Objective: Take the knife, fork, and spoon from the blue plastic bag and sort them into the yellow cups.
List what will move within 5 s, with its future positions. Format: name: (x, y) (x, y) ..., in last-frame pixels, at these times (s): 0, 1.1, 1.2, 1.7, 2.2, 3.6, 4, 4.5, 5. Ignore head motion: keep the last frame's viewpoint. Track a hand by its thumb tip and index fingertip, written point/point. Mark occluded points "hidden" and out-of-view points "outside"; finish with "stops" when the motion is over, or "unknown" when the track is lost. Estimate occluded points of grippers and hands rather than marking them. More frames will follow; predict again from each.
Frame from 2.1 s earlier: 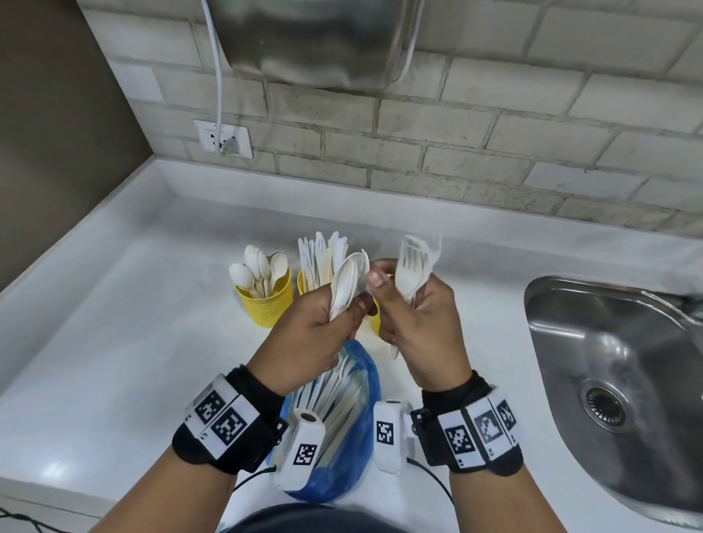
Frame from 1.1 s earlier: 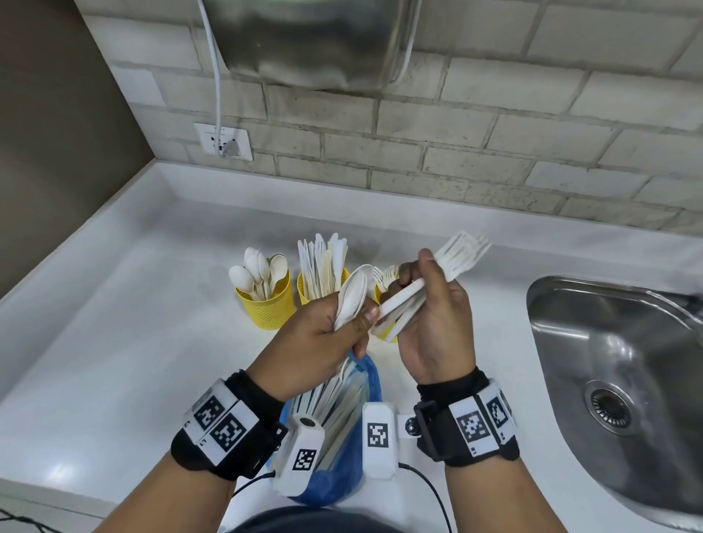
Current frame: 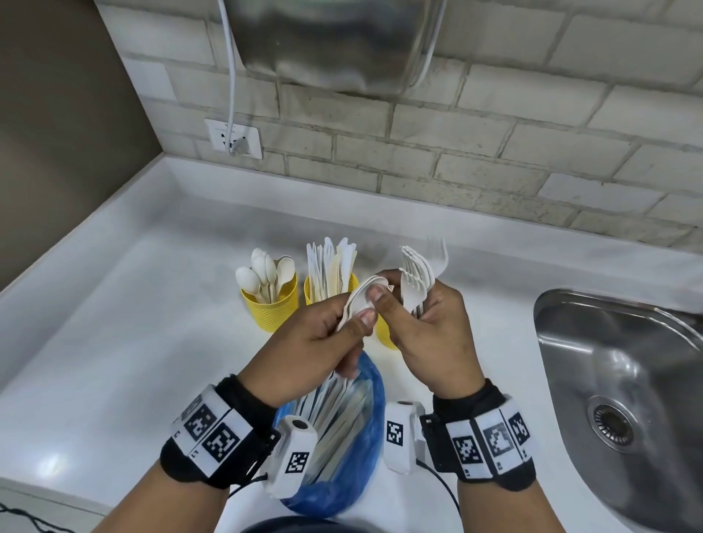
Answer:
bunch of white plastic spoons: (360, 301) (259, 265) (263, 268) (282, 271) (283, 264) hidden hidden hidden hidden
bunch of white plastic forks: (415, 286) (459, 301) (456, 304) (461, 303) (457, 298) (414, 289) stops
left hand: (371, 311)/(366, 331) (271, 275)/(259, 253) (275, 279)/(266, 251) (285, 278)/(279, 259) (291, 300)/(283, 246) (333, 314)/(339, 306) (333, 314)/(340, 306) (332, 313)/(341, 306) (338, 319)/(344, 309)
right hand: (377, 289)/(374, 289) (452, 269)/(451, 293) (451, 273)/(456, 301) (444, 268)/(440, 277) (447, 276)/(444, 298) (397, 277)/(419, 240) (384, 293)/(408, 251) (387, 319)/(432, 262) (396, 317)/(438, 268)

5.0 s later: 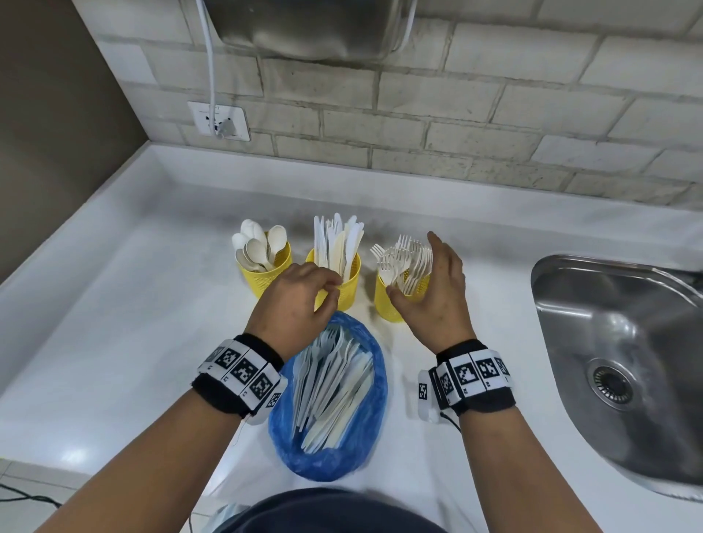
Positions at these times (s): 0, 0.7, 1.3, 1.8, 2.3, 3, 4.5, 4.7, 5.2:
left hand: (333, 293)/(339, 283) (303, 404)/(274, 410) (316, 384)/(319, 354) (313, 387)/(307, 387) (305, 387)/(300, 360) (306, 398)/(300, 349) (328, 396)/(318, 347) (320, 392)/(315, 340) (314, 389)/(317, 342)
right hand: (392, 288)/(431, 237) (340, 424)/(363, 448) (338, 418)/(351, 439) (338, 406)/(348, 430) (326, 403)/(350, 402) (330, 400)/(359, 383) (338, 395)/(368, 366) (335, 396)/(361, 364) (329, 395)/(340, 389)

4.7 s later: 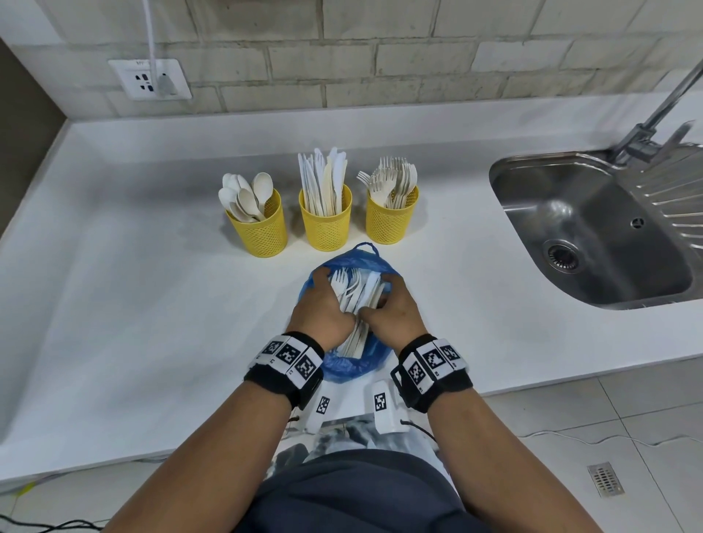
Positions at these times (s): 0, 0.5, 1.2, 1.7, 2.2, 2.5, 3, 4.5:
bundle of mixed white plastic cutlery: (355, 307) (349, 310) (353, 310) (357, 302) (357, 307) (355, 307) (343, 303) (347, 294)
left hand: (349, 313)/(329, 273) (343, 312)/(331, 273) (355, 315)/(342, 271) (363, 321)/(350, 272) (362, 330)/(353, 277) (358, 327)/(344, 272) (347, 316)/(331, 268) (359, 313)/(340, 262)
right hand: (363, 313)/(376, 281) (359, 311)/(365, 306) (369, 303)/(373, 302) (386, 295)/(379, 302) (388, 293)/(383, 288) (374, 285)/(379, 299) (374, 282)/(383, 293) (361, 281)/(355, 280)

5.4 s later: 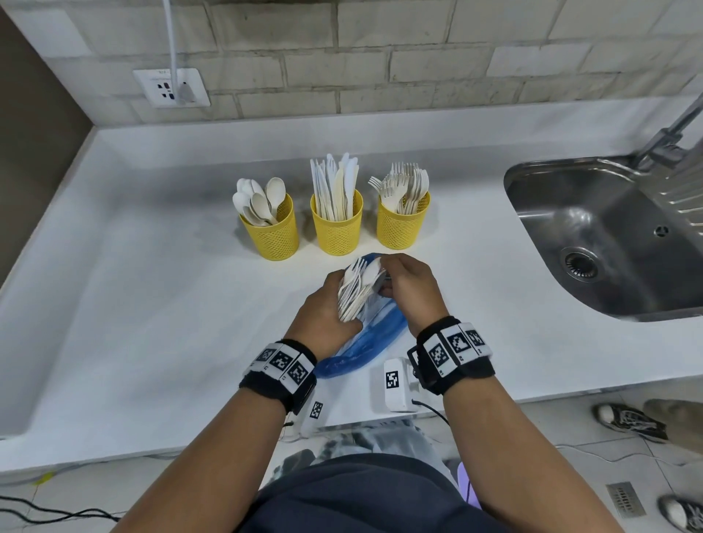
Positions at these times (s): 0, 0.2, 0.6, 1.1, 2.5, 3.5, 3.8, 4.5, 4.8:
blue plastic bag: (365, 326) (368, 325) (367, 327) (355, 329) (336, 324) (337, 318) (341, 314) (336, 317) (342, 323)
bundle of mixed white plastic cutlery: (354, 299) (354, 297) (356, 297) (344, 294) (329, 293) (311, 296) (304, 290) (283, 246) (286, 208)
left hand: (357, 320)/(350, 275) (359, 318)/(351, 277) (368, 318)/(353, 278) (354, 313)/(344, 282) (342, 321)/(338, 276) (332, 311)/(326, 293) (328, 301)/(322, 301) (313, 244)/(307, 251) (322, 205)/(315, 206)
right hand: (382, 261)/(376, 277) (382, 266)/(367, 266) (379, 277)/(380, 265) (375, 269)/(356, 257) (363, 274)/(334, 259) (351, 259)/(342, 259) (362, 249)/(355, 252) (358, 273)/(350, 267) (337, 238)/(322, 247)

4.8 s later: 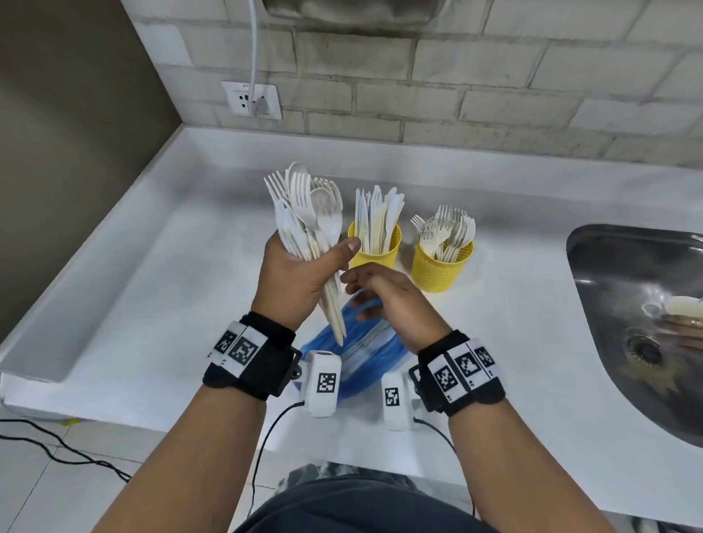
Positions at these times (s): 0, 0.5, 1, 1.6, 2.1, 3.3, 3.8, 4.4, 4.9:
bundle of mixed white plastic cutlery: (313, 240) (360, 265) (362, 274) (358, 257) (349, 250) (361, 242) (366, 240) (362, 240) (370, 245)
small bunch of white plastic forks: hidden hidden hidden hidden hidden hidden hidden (475, 214) (442, 222)
left hand: (348, 243)/(342, 243) (392, 286)/(378, 250) (401, 278)/(388, 252) (389, 263)/(383, 243) (383, 260)/(376, 236) (390, 249)/(381, 225) (398, 249)/(397, 217) (388, 255)/(394, 240) (398, 263)/(408, 251)
right hand: (360, 275)/(343, 281) (365, 273)/(340, 259) (373, 267)/(351, 266) (410, 251)/(408, 230) (391, 233)/(406, 225) (409, 233)/(416, 226) (405, 235)/(403, 231) (470, 200)/(474, 205) (420, 226)/(410, 216)

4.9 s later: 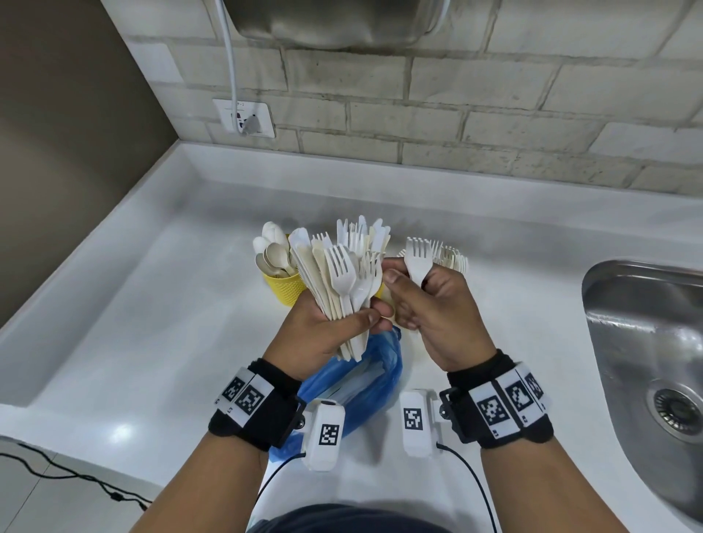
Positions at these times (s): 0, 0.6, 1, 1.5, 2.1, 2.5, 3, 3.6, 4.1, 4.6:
bundle of mixed white plastic cutlery: (338, 292) (341, 294) (349, 298) (360, 307) (356, 302) (369, 305) (359, 292) (337, 299) (334, 313) (310, 325)
small bunch of white plastic forks: (416, 275) (441, 265) (436, 266) (441, 273) (467, 256) (451, 252) (471, 253) (435, 276) (441, 302) (485, 303)
left hand: (369, 313)/(379, 301) (372, 312)/(378, 293) (378, 321)/(387, 301) (389, 329)/(394, 307) (376, 318)/(378, 306) (388, 322)/(390, 306) (390, 315)/(396, 311) (371, 319)/(377, 295) (360, 320)/(356, 298) (353, 350)/(361, 330)
right hand: (392, 277)/(379, 266) (412, 257)/(422, 270) (436, 242)/(422, 263) (400, 274)/(395, 280) (436, 238)/(440, 251) (450, 232)/(435, 248) (438, 239)/(436, 252) (395, 273)/(386, 274) (388, 301)/(378, 305) (466, 277)/(437, 299)

